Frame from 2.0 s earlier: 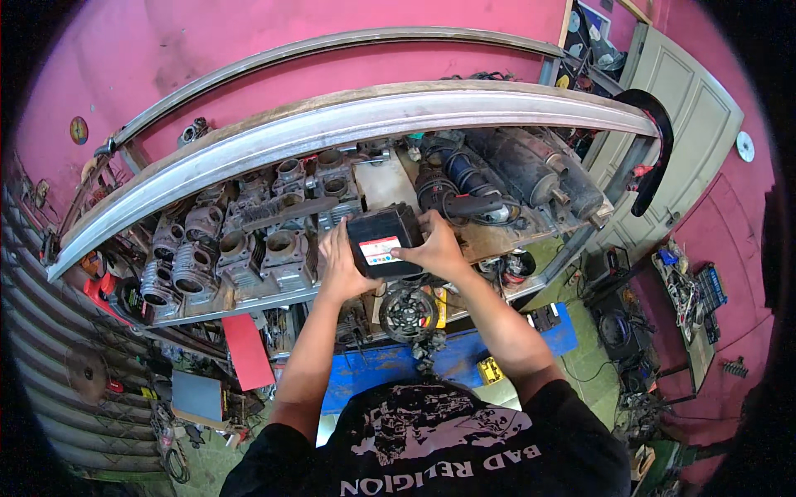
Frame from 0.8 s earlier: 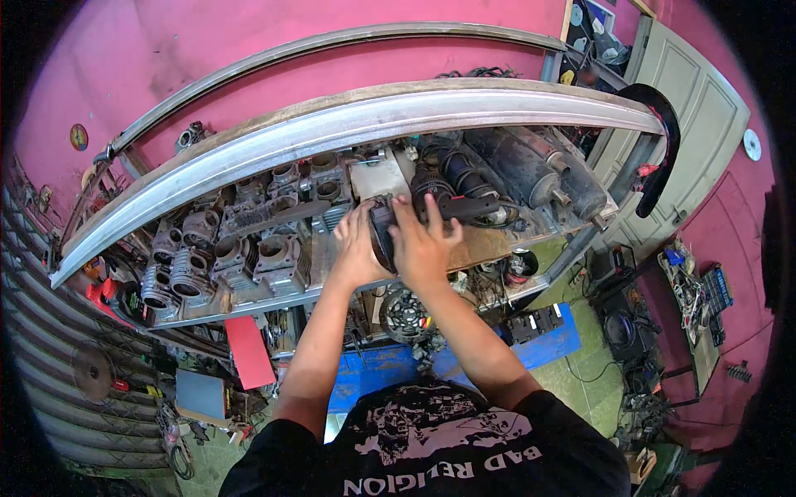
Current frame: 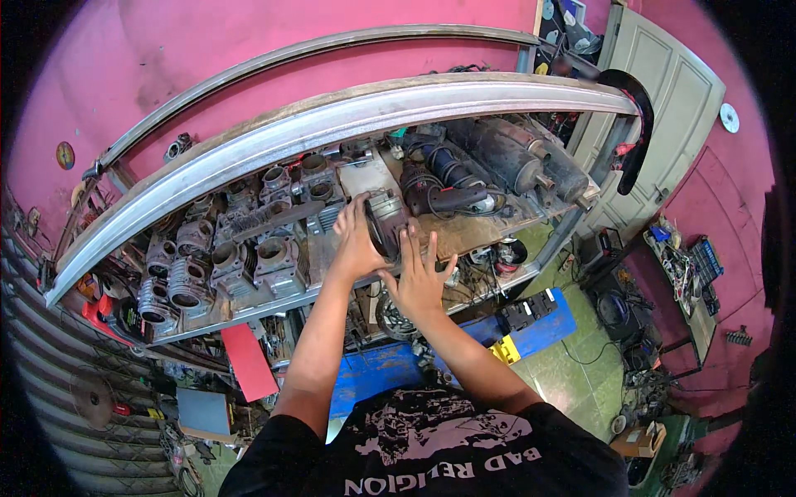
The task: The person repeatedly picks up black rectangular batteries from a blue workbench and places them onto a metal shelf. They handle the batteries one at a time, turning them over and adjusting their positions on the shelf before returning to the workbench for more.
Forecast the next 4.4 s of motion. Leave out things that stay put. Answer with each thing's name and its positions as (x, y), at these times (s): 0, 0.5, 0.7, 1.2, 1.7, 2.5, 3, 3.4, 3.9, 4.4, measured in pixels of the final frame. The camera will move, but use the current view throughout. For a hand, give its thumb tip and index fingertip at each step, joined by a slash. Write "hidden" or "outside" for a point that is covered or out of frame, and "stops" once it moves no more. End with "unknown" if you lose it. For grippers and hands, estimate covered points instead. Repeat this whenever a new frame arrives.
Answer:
black battery with white label: (387, 224) (389, 225) (391, 215) (382, 225) (387, 218) (368, 217) (373, 219) (374, 217) (388, 226) (377, 241)
left hand: (392, 247)/(364, 193) (399, 251)/(362, 190) (404, 245)/(360, 188) (381, 206)/(359, 197) (393, 253)/(367, 189) (374, 253)/(340, 197) (375, 252)/(343, 196) (376, 246)/(342, 196) (387, 260)/(368, 200) (378, 270)/(364, 223)
right hand: (379, 266)/(404, 226) (392, 269)/(417, 228) (401, 258)/(416, 219) (404, 223)/(393, 204) (403, 221)/(396, 201) (378, 264)/(389, 224) (375, 272)/(386, 230) (385, 260)/(382, 229) (451, 237)/(449, 229) (395, 219)/(391, 247)

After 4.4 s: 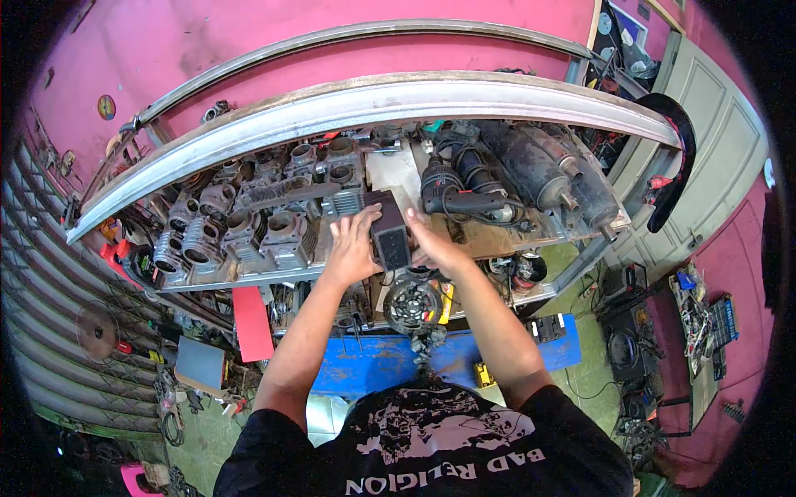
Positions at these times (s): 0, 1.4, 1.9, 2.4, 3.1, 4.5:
black battery with white label: (388, 232) (394, 224) (385, 228) (390, 219) (399, 216) (391, 221)
left hand: (384, 261)/(377, 212) (387, 256)/(378, 186) (381, 244)/(371, 191) (386, 247)/(372, 187) stops
right hand: (408, 213)/(403, 241) (415, 247)/(406, 178) (451, 236)/(449, 218) (471, 244)/(468, 239) (449, 240)/(450, 229) (410, 237)/(405, 228)

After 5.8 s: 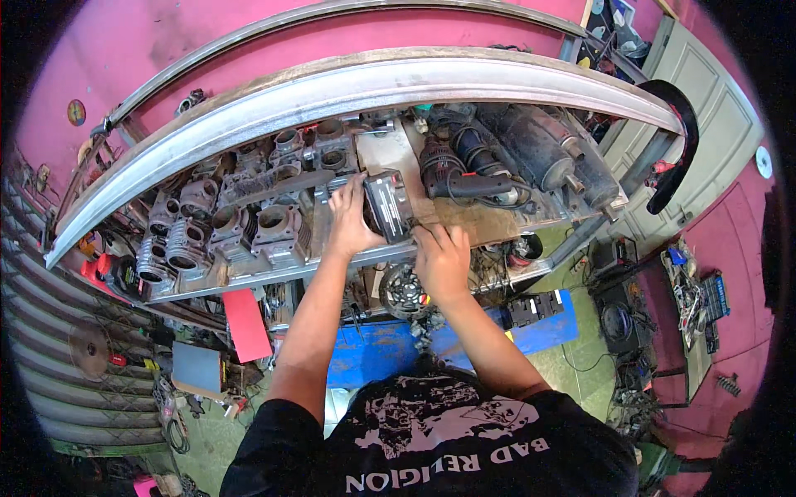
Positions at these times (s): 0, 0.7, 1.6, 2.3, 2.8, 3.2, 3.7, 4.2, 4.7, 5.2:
black battery with white label: (389, 206) (392, 204) (390, 200) (385, 228) (390, 211) (393, 210) (398, 216) (408, 376) (475, 429) (515, 458)
left hand: (384, 235)/(361, 172) (396, 233)/(368, 169) (389, 232)/(363, 169) (366, 239)/(369, 207) (369, 231)/(359, 201) (386, 234)/(359, 186) (390, 245)/(364, 189) (405, 368)/(403, 348) (476, 419)/(475, 411) (526, 447)/(521, 445)
right hand: (420, 241)/(417, 228) (412, 180)/(410, 174) (422, 224)/(424, 173) (410, 211)/(374, 192) (394, 243)/(421, 193) (412, 235)/(420, 174) (409, 244)/(421, 194) (422, 375)/(435, 356) (489, 439)/(496, 424) (524, 468)/(524, 459)

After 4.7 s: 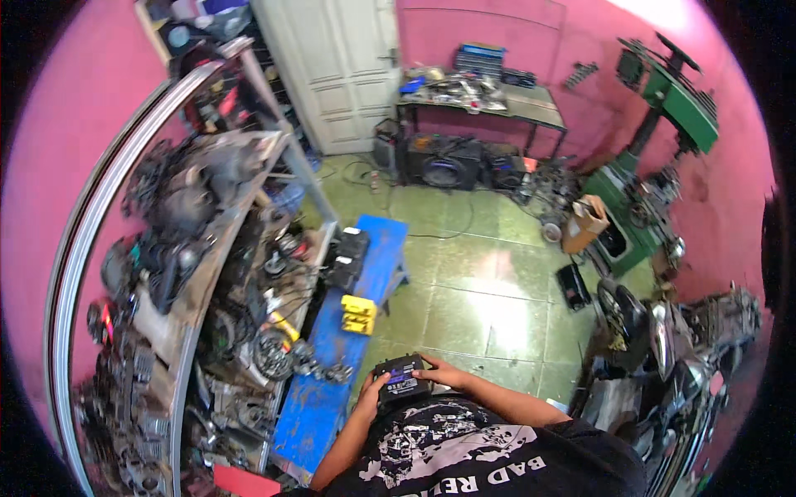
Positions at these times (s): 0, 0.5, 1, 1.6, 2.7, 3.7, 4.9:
black battery with white label: (402, 379) (468, 352) (486, 277) (518, 221) (546, 115) (550, 95) (543, 91)
left hand: (387, 375)/(388, 368) (459, 338)/(461, 338) (480, 261)/(475, 263) (513, 207)/(505, 211) (539, 123)/(531, 110) (543, 96)/(544, 85) (538, 84)/(537, 76)
right hand: (412, 374)/(418, 355) (484, 348)/(484, 340) (501, 272)/(499, 270) (531, 216)/(527, 220) (555, 121)/(556, 105) (557, 105)/(558, 89) (553, 89)/(551, 79)

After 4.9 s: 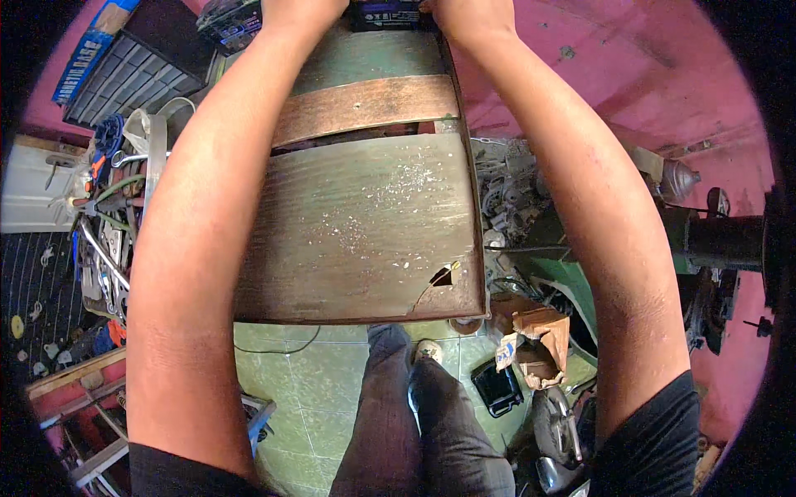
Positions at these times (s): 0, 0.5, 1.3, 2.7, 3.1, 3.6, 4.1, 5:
black battery with white label: (388, 12) (390, 15) hidden outside outside outside outside hidden
left hand: outside outside outside (308, 5)/outside (322, 8)/outside (318, 444)/(306, 436) (348, 493)/(343, 489) outside
right hand: outside outside outside outside outside (479, 414)/(476, 409) (474, 410)/(472, 394) (293, 483)/(288, 474)

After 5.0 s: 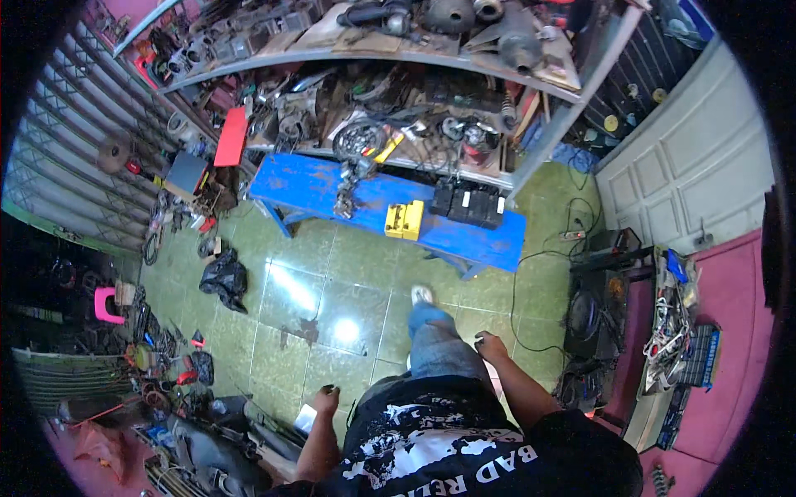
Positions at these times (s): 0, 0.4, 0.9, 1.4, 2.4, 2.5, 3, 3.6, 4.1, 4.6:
black battery with purple label: (444, 200) (444, 200) (443, 199) (445, 198) (315, 111) (302, 89) (309, 27) (318, 29) stops
left hand: (338, 386)/(331, 384) (342, 325)/(334, 319) (416, 203)/(426, 190) (438, 201)/(450, 205) (307, 143)/(312, 123) (293, 123)/(298, 102) (299, 42)/(301, 15) (311, 38)/(317, 14) (316, 44)/(316, 36) (314, 40)/(314, 38)
right hand: (474, 345)/(477, 337) (463, 321)/(469, 312) (434, 220)/(456, 220) (428, 215)/(449, 216) (329, 151)/(328, 126) (320, 122)/(317, 101) (315, 34)/(326, 15) (358, 49)/(366, 38) (383, 61)/(382, 52) (380, 60)/(382, 49)

